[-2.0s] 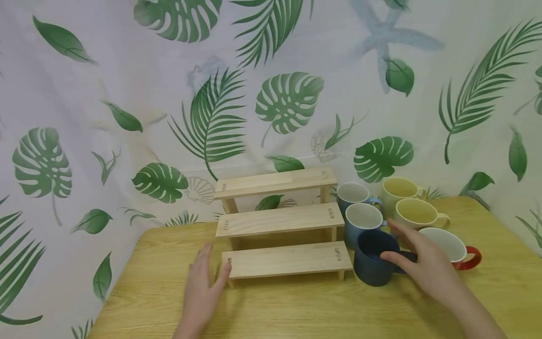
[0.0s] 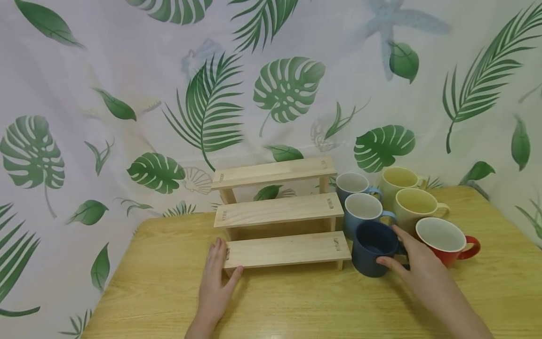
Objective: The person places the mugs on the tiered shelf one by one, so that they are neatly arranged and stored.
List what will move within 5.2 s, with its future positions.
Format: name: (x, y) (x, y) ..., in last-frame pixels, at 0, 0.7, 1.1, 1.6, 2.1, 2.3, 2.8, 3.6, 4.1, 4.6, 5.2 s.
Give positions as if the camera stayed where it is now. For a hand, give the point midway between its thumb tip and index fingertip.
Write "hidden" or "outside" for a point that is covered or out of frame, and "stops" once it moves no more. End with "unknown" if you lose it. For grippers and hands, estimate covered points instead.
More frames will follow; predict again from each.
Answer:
right hand: (382, 236) (386, 243) (386, 243) (387, 243) (388, 244) (388, 244) (390, 241) (392, 237) (392, 237) (393, 237) (400, 223)

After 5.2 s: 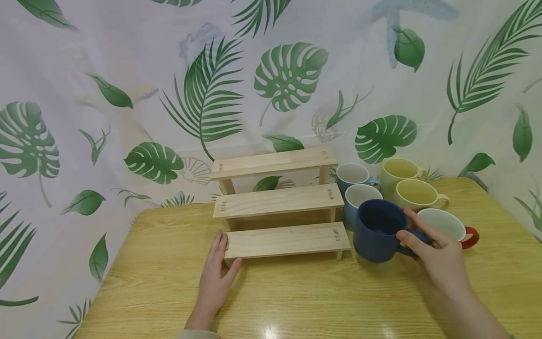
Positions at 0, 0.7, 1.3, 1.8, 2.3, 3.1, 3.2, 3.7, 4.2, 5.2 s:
dark blue mug: (379, 231) (345, 206) (304, 182) (277, 163) (254, 152) (236, 148) (235, 149) stops
right hand: (401, 215) (368, 189) (325, 163) (299, 146) (276, 135) (255, 132) stops

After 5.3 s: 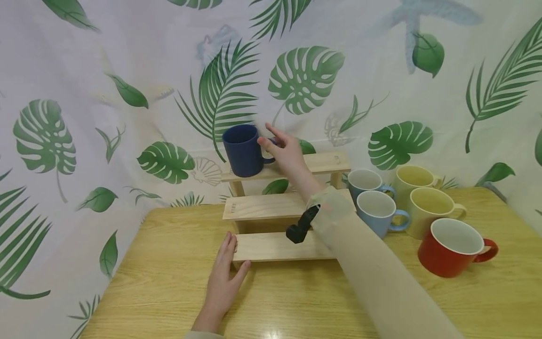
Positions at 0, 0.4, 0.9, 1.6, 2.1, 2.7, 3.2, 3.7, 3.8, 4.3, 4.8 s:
right hand: (272, 134) (299, 145) (319, 183) (368, 208) (395, 209) (434, 224) (453, 230) (467, 227) (469, 228) stops

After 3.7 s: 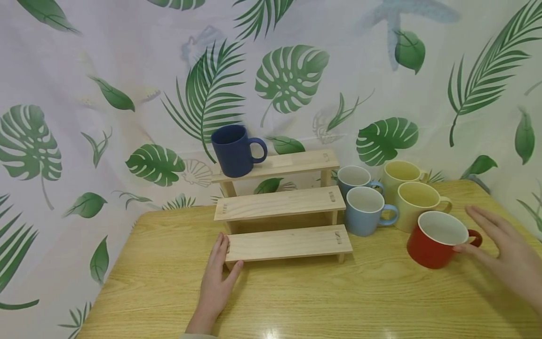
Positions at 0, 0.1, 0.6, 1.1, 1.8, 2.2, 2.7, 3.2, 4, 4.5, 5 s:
red mug with white inside: (437, 239) (437, 239) (437, 239) (437, 239) (436, 239) (434, 239) (433, 240) (432, 240) (428, 239) (416, 236) (403, 224)
right hand: (452, 219) (455, 220) (460, 222) (457, 220) (452, 222) (450, 223) (444, 226) (441, 227) (438, 227) (429, 221) (417, 209)

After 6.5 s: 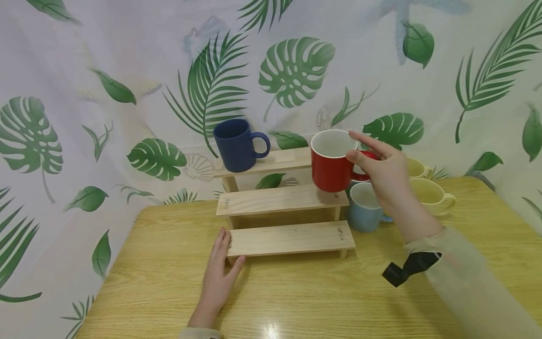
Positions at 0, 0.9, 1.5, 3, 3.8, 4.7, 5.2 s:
red mug with white inside: (333, 160) (303, 141) (298, 138) stops
right hand: (351, 143) (320, 125) (316, 122) (314, 121) (334, 142) (366, 181) (374, 192)

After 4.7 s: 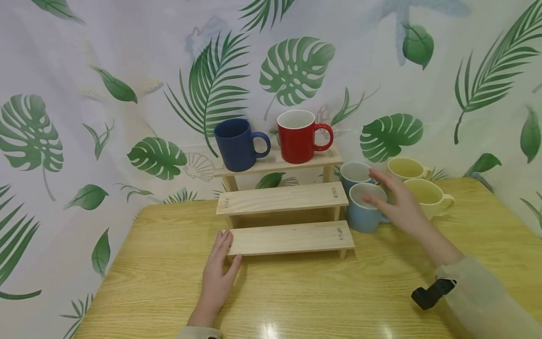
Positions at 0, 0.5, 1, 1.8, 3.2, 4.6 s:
light blue mug with white inside: (365, 208) (365, 208) (368, 208) (373, 213) (371, 209) (378, 207)
right hand: (366, 182) (373, 192) (376, 197) (385, 202) (377, 197) (389, 195)

